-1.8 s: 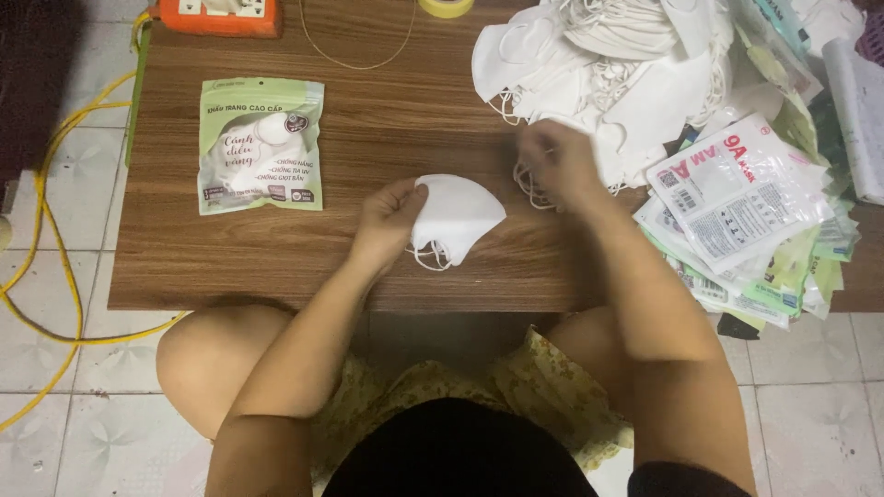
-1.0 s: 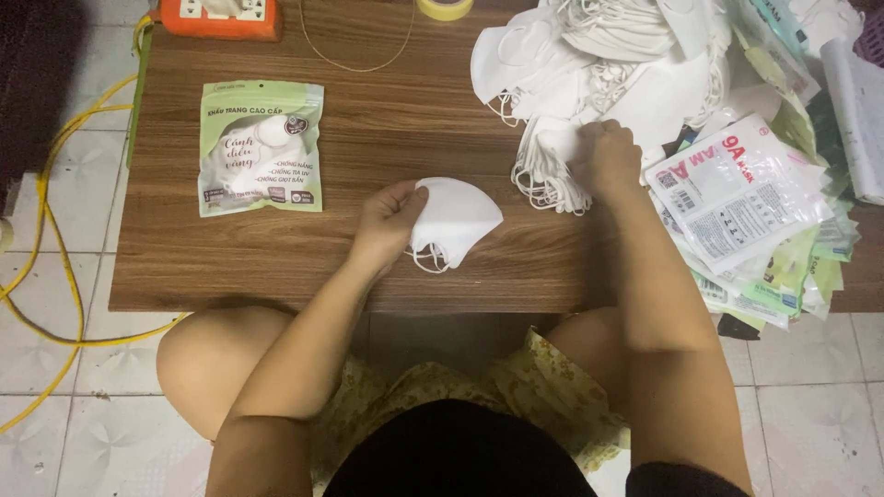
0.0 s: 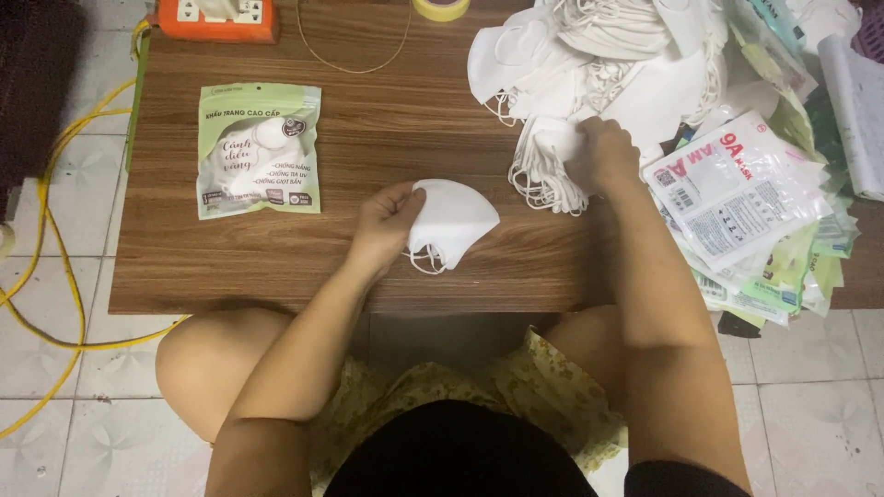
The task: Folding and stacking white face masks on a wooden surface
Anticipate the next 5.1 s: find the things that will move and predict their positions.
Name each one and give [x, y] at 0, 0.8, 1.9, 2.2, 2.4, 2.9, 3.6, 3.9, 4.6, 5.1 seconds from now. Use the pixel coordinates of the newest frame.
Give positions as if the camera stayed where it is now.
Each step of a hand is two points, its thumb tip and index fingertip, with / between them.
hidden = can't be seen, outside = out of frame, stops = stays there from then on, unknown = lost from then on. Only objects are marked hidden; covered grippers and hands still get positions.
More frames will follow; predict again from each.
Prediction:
stack of white face masks: [452, 221] [450, 221] [451, 224] [453, 225] [458, 228] [470, 226] [482, 213] [485, 219] stops
white folded face mask: [555, 146] [556, 149] [466, 220] [462, 221] [462, 225] hidden hidden hidden hidden hidden
white folded face mask: hidden hidden [571, 160] [571, 160] [571, 160] [571, 160] [562, 161] [512, 206] hidden hidden
left hand: [418, 191]/[428, 188] [416, 191]/[426, 189] [417, 190]/[428, 188] [418, 193]/[428, 185] [449, 208]/[442, 163] [445, 211]/[456, 198] [463, 192]/[466, 185] [471, 187]/[478, 191] [459, 199]/[464, 202] [450, 198]/[459, 200]
right hand: [573, 164]/[582, 131] [576, 163]/[583, 138] [465, 193]/[471, 187] [461, 197]/[469, 187] [461, 199]/[469, 187] [568, 174]/[584, 147] [579, 149]/[585, 137] [517, 189]/[522, 177] [504, 233]/[485, 233] [576, 152]/[584, 130]

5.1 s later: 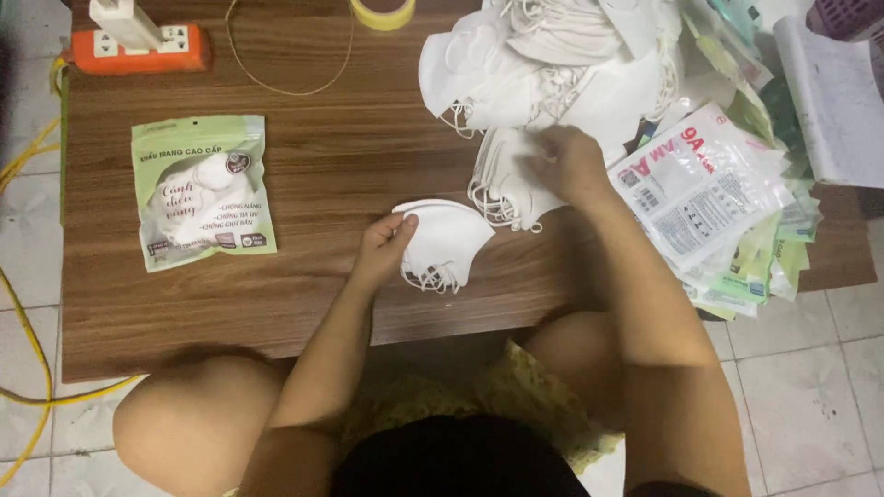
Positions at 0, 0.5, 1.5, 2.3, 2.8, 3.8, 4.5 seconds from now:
white folded face mask: [518, 171] [515, 171] [456, 239] hidden hidden hidden hidden
white folded face mask: hidden hidden hidden [508, 168] [508, 168] [516, 168] [453, 236]
right hand: [532, 161]/[537, 139] [537, 163]/[534, 150] [459, 210]/[463, 210] [521, 173]/[526, 143] [521, 177]/[522, 164] [522, 156]/[526, 139] [453, 211]/[455, 199]

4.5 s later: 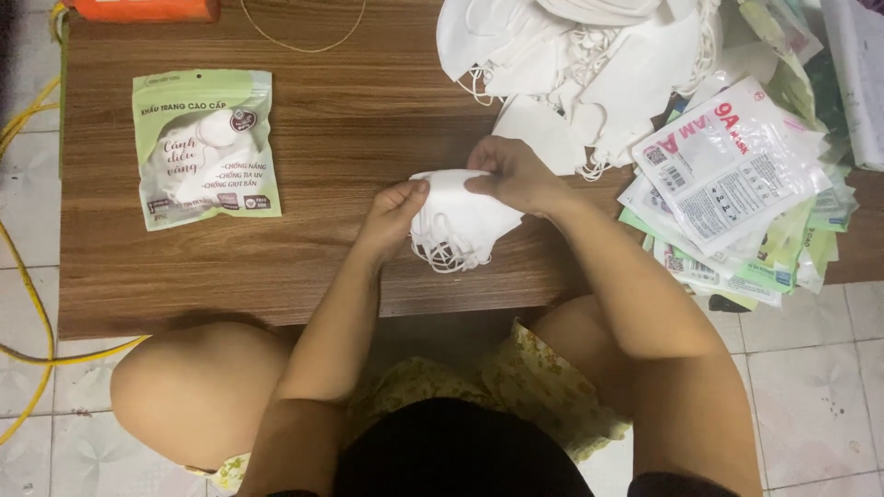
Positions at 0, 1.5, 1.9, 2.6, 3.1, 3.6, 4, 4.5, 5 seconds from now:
white folded face mask: [536, 131] [525, 135] [534, 124] [466, 205] hidden hidden hidden hidden hidden
white folded face mask: hidden hidden hidden [537, 130] [537, 130] [535, 129] [486, 183] [476, 203] hidden
left hand: [422, 184]/[434, 196] [430, 189]/[433, 187] [430, 194]/[431, 166] [427, 185]/[432, 184] [430, 187]/[435, 187] [429, 182]/[438, 172] [413, 178]/[425, 169] [428, 192]/[438, 179] [413, 185]/[427, 177]
right hand: [470, 186]/[472, 173] [538, 151]/[555, 119] [547, 122]/[553, 109] [475, 188]/[477, 166] [548, 151]/[566, 113] [565, 111]/[572, 98] [517, 154]/[517, 138] [488, 180]/[487, 165] [534, 131]/[538, 119]

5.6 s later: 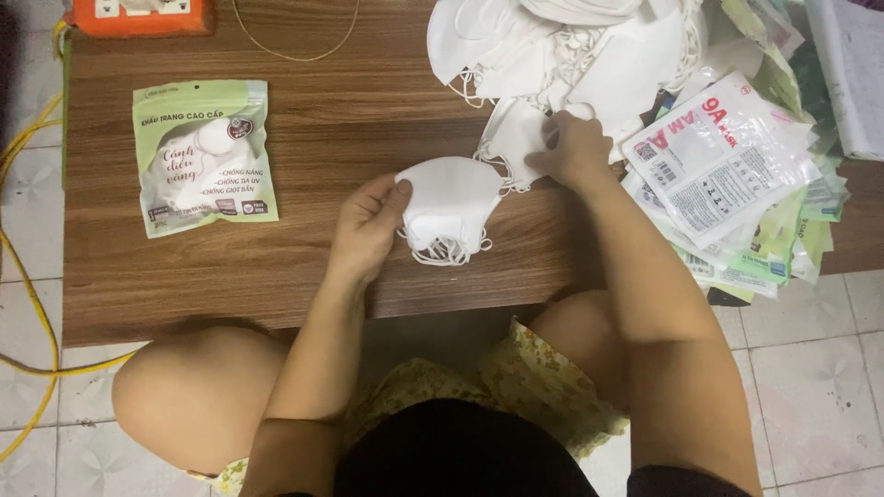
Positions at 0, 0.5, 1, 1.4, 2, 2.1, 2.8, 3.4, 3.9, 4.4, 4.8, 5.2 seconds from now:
white folded face mask: [518, 138] [517, 127] [451, 191] [449, 196] hidden hidden hidden hidden hidden hidden hidden hidden
white folded face mask: hidden hidden hidden [517, 131] [517, 131] [517, 131] [520, 122] [455, 196] [450, 197] hidden hidden hidden
left hand: [403, 184]/[417, 177] [396, 182]/[406, 169] [399, 175]/[416, 169] [399, 176]/[413, 169] [408, 181]/[413, 169] [408, 183]/[414, 171] [398, 183]/[407, 168] [398, 175]/[410, 166] [401, 179]/[410, 167] [391, 174]/[399, 162] [391, 174]/[400, 162] [384, 174]/[394, 157]
right hand: [534, 160]/[549, 131] [545, 126]/[555, 99] [473, 182]/[473, 153] [470, 187]/[467, 159] [531, 159]/[545, 122] [529, 161]/[546, 120] [553, 106]/[556, 98] [474, 174]/[476, 165] [478, 154]/[477, 152] [527, 161]/[550, 118] [527, 155]/[540, 131] [551, 124]/[554, 93]

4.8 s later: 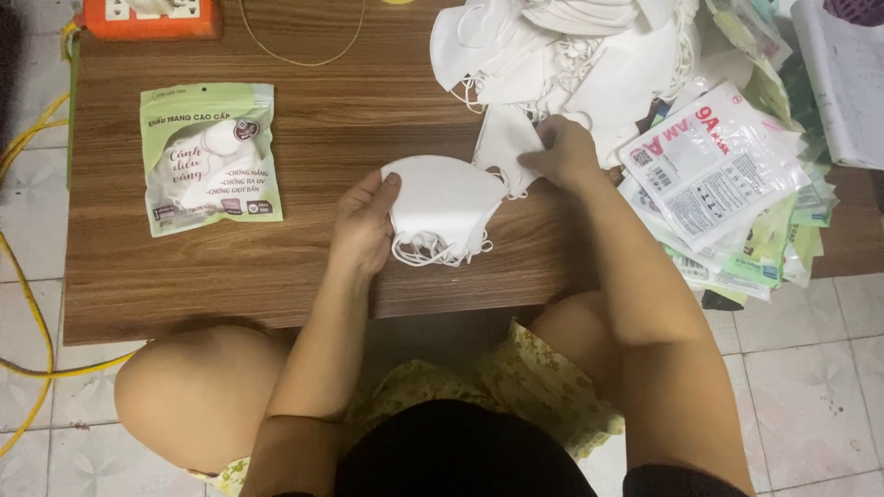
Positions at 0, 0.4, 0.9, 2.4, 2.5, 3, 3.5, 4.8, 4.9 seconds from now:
stack of white face masks: [441, 206] [433, 201] [433, 201] [442, 205] [441, 204] [447, 203] [444, 207] [413, 198] [413, 198]
white folded face mask: [508, 144] [518, 129] [465, 164] [426, 204] [424, 203] hidden hidden hidden hidden
left hand: [391, 177]/[400, 165] [385, 177]/[394, 161] [390, 171]/[398, 161] [391, 171]/[408, 163] [389, 170]/[404, 161] [391, 173]/[406, 165] [420, 182]/[413, 155] [393, 189]/[395, 168] [393, 188]/[394, 167]
right hand: [523, 160]/[536, 138] [548, 130]/[550, 100] [510, 157]/[503, 118] [466, 171]/[462, 152] [470, 166]/[465, 149] [472, 164]/[473, 157] [468, 174]/[469, 171] [540, 145]/[535, 126] [547, 144]/[539, 127]

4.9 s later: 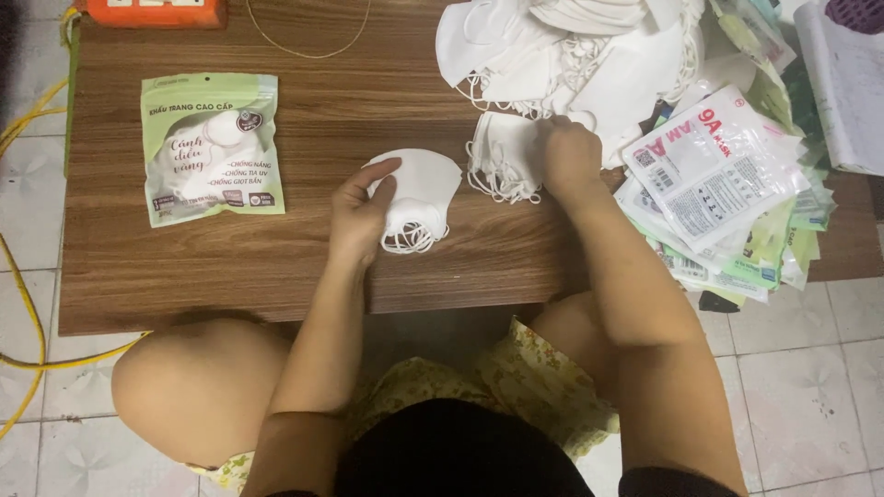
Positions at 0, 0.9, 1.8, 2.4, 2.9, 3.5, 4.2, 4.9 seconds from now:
stack of white face masks: [416, 195] [411, 198] [442, 219] [433, 209] [430, 210] [425, 200] [445, 203] [432, 199]
white folded face mask: [508, 149] [495, 161] [450, 210] hidden hidden hidden hidden hidden
white folded face mask: hidden hidden [509, 142] [509, 142] [507, 151] [510, 147] [452, 197] [488, 147]
left hand: [396, 184]/[398, 163] [398, 181]/[401, 165] [415, 182]/[425, 182] [393, 177]/[404, 177] [400, 181]/[406, 180] [383, 171]/[396, 167] [398, 170]/[419, 165] [381, 168]/[398, 162]
right hand: [548, 146]/[541, 128] [521, 138]/[524, 122] [467, 183]/[469, 168] [528, 166]/[538, 127] [533, 160]/[542, 141] [535, 137]/[542, 115] [475, 170]/[474, 157] [515, 123]/[512, 119]

